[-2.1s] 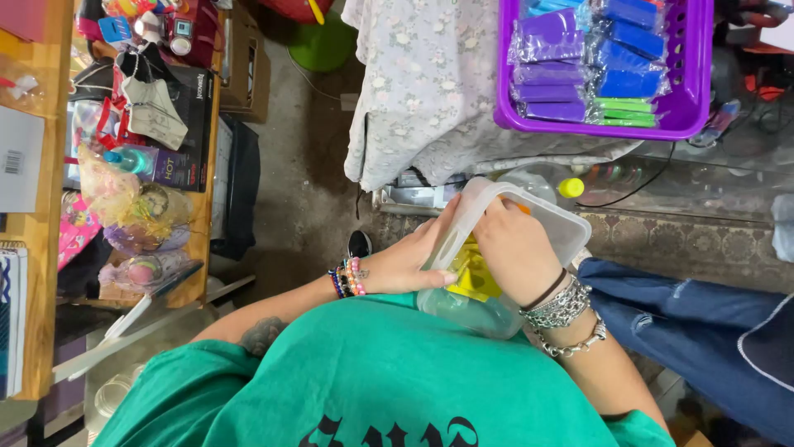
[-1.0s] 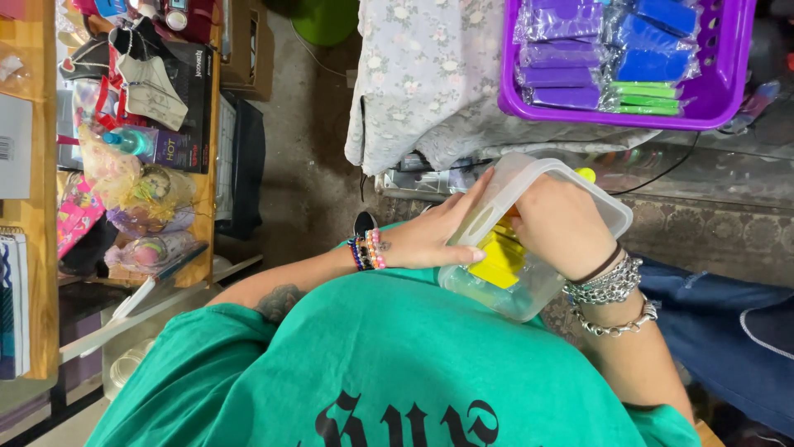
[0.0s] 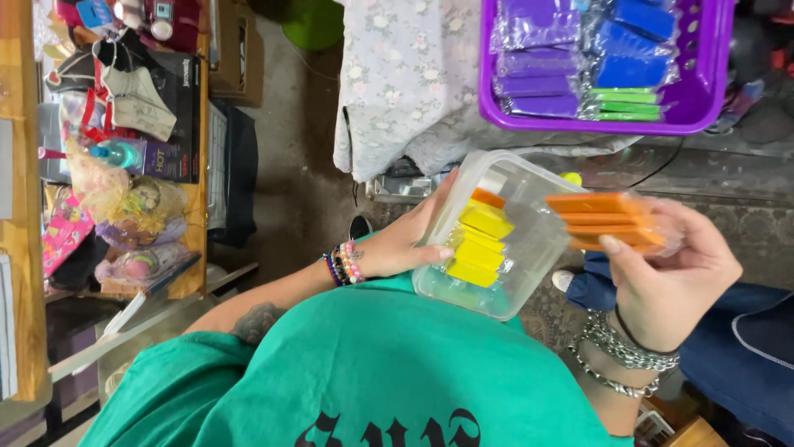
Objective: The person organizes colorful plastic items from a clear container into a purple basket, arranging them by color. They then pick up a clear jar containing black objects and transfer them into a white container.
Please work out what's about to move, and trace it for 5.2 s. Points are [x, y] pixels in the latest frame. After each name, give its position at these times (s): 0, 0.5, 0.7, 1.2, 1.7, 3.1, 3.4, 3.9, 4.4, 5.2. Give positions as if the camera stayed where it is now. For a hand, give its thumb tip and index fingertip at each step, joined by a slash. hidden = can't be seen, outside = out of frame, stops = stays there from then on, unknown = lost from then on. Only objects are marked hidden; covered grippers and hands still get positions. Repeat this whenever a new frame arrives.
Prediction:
clear plastic container: [499, 236] [494, 229] [486, 227] [461, 220] [455, 214] [462, 218] [454, 218] [370, 165] outside outside
bunch of orange wrapped bars: [605, 223] outside outside outside outside outside outside outside outside outside
single orange wrapped bar: [488, 199] [473, 186] [466, 184] [444, 180] [435, 176] [436, 180] [429, 179] [352, 142] [397, 86] outside
bunch of yellow wrapped bars: [480, 238] [475, 228] [469, 227] [449, 222] [444, 217] [455, 220] [448, 218] [374, 184] [391, 32] [429, 31]
left hand: [450, 251]/[456, 170] [444, 249]/[439, 165] [436, 247]/[431, 161] [418, 240]/[405, 160] [411, 237]/[396, 158] [420, 238]/[399, 171] [413, 238]/[389, 174] [322, 198]/[318, 133] outside outside
right hand: [601, 233]/[651, 205] outside outside outside outside outside outside outside outside outside

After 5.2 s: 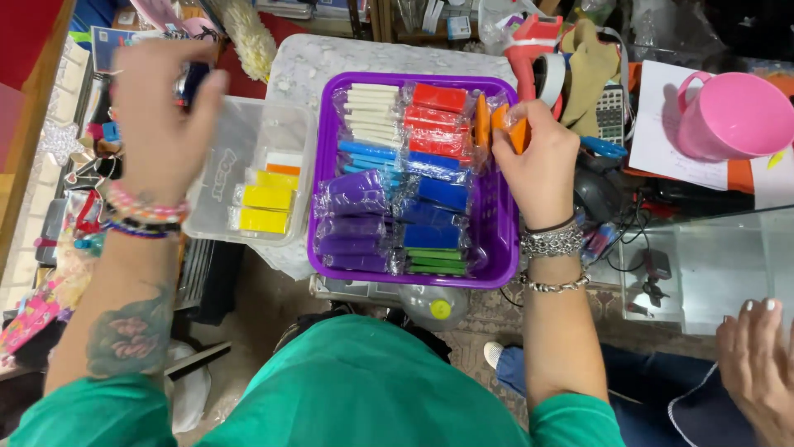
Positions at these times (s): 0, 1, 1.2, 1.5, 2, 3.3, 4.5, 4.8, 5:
bunch of orange wrapped bars: [502, 127] [491, 130] [491, 136] [492, 135] [480, 147] [481, 146] [493, 107] [488, 121] [484, 130]
left hand: [220, 74]/[212, 51] [474, 123]/[469, 134] [478, 123]/[474, 131] [473, 128]/[492, 119] [477, 150]/[471, 140] [474, 124]/[461, 131] [487, 137]/[499, 136] [484, 137]/[489, 150] [456, 93]/[485, 71]
right hand: [502, 132]/[510, 118] [492, 147]/[490, 133] [474, 158]/[487, 151] [466, 163]/[488, 131] [533, 134]/[522, 138] [496, 151]/[499, 141] [505, 151]/[507, 154] [502, 159]/[499, 155] [496, 164]/[490, 115]

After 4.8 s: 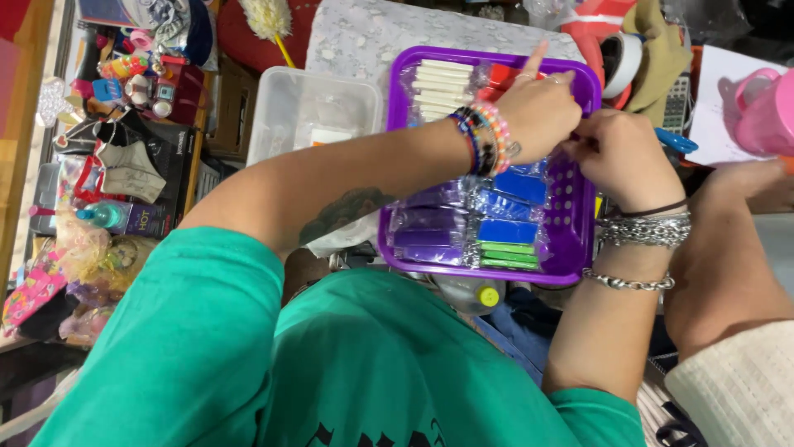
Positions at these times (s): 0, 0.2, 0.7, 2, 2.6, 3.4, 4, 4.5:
bunch of yellow wrapped bars: [327, 189] [327, 189] [327, 189] hidden [320, 187] [337, 177] [335, 177] [332, 168]
left hand: [553, 124]/[555, 138] [553, 82]/[590, 58] [363, 147]/[357, 155] [562, 85]/[574, 77] [343, 190]/[337, 145] [319, 201]/[347, 154] [317, 199]/[335, 173] [319, 187]/[353, 150]
right hand: [573, 150]/[568, 145] [568, 155]/[566, 102] [515, 240]/[540, 174] [523, 315]/[525, 297] [507, 306]/[504, 286] [439, 325]/[446, 304] [408, 336]/[416, 315] [455, 317]/[460, 292]

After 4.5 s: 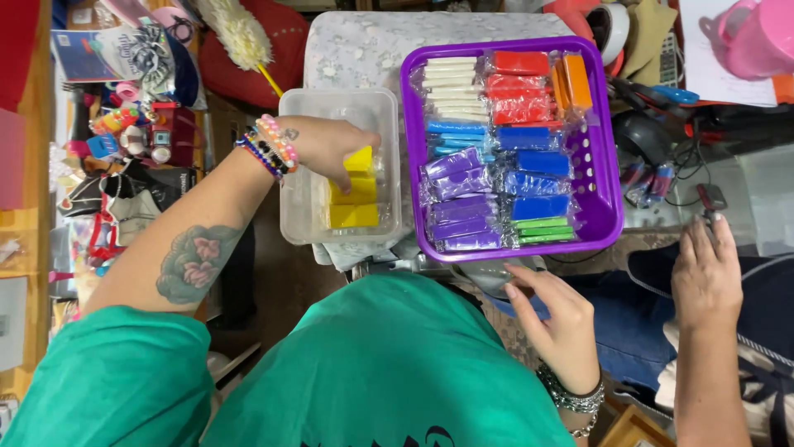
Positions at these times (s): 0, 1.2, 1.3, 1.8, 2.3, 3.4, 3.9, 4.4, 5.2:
bunch of yellow wrapped bars: [356, 174] [489, 256] [502, 261] [487, 252] [488, 260] [521, 237] [596, 237] [599, 160] [577, 155]
left hand: [347, 194]/[372, 154] [517, 239]/[528, 243] [520, 240]/[531, 237] [501, 258]/[512, 236] [521, 277]/[535, 253] [547, 250]/[546, 214] [634, 235]/[632, 180] [556, 164]/[561, 171] [538, 164]/[554, 169]
right hand: [509, 291]/[508, 267] [473, 293]/[538, 208] [491, 306]/[567, 220] [484, 307]/[552, 236] [477, 321]/[529, 224] [509, 274]/[553, 252] [591, 243]/[619, 221] [607, 171]/[635, 128] [586, 177]/[603, 127]

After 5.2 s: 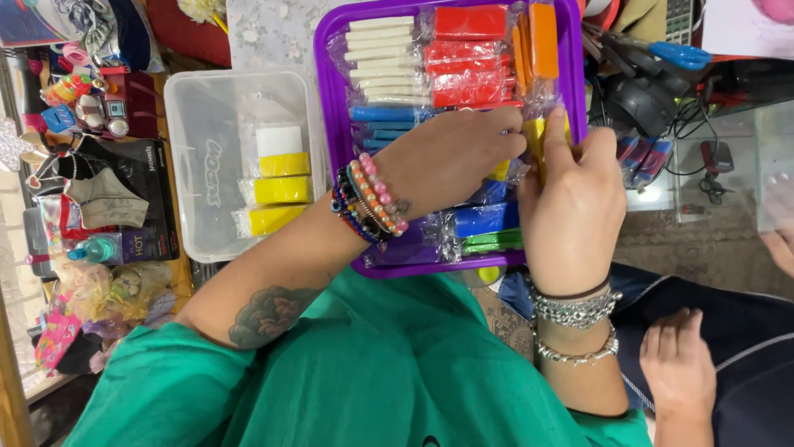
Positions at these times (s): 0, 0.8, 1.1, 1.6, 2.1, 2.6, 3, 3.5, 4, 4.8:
bunch of yellow wrapped bars: [533, 143] [536, 142] [519, 146] [533, 143] [531, 141] [531, 138] [530, 115] [558, 156] [541, 189] [527, 157]
left hand: [485, 155]/[502, 161] [492, 181]/[503, 158] [492, 177]/[512, 150] [488, 163]/[533, 135] [501, 175]/[511, 149] [490, 169]/[513, 141] [547, 137]/[543, 112] [647, 191]/[616, 172] [536, 142]/[534, 146] [510, 126]/[513, 129]
right hand: [541, 171]/[562, 109] [538, 169]/[548, 120] [535, 167]/[548, 114] [533, 184]/[533, 155] [534, 187]/[522, 169] [540, 193]/[523, 158] [554, 176]/[541, 138] [593, 190]/[592, 175] [536, 209]/[556, 196] [524, 161]/[528, 139]

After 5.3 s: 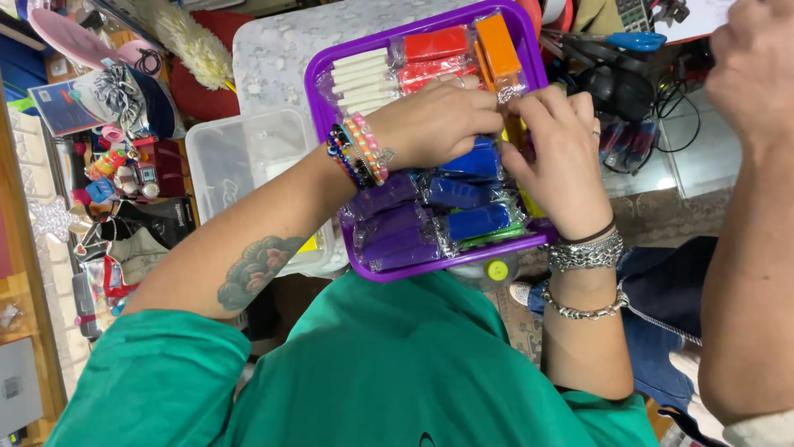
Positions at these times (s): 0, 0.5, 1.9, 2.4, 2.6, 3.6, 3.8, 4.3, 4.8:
bunch of yellow wrapped bars: [512, 137] [507, 132] [525, 140] [521, 135] [520, 132] [520, 122] [516, 138] [526, 171] [542, 187]
left hand: [468, 140]/[491, 138] [469, 147]/[474, 144] [510, 148]/[491, 143] [510, 144]/[498, 150] [515, 144]/[505, 152] [497, 123]/[500, 135] [499, 130]/[481, 140] [496, 132]/[501, 128] [516, 157]/[506, 164]
right hand: [505, 145]/[509, 115] [508, 143]/[503, 115] [517, 146]/[524, 127] [513, 136]/[516, 133] [515, 137]/[516, 130] [522, 145]/[511, 152] [520, 171]/[511, 163] [530, 187]/[537, 157] [548, 185]/[564, 158]

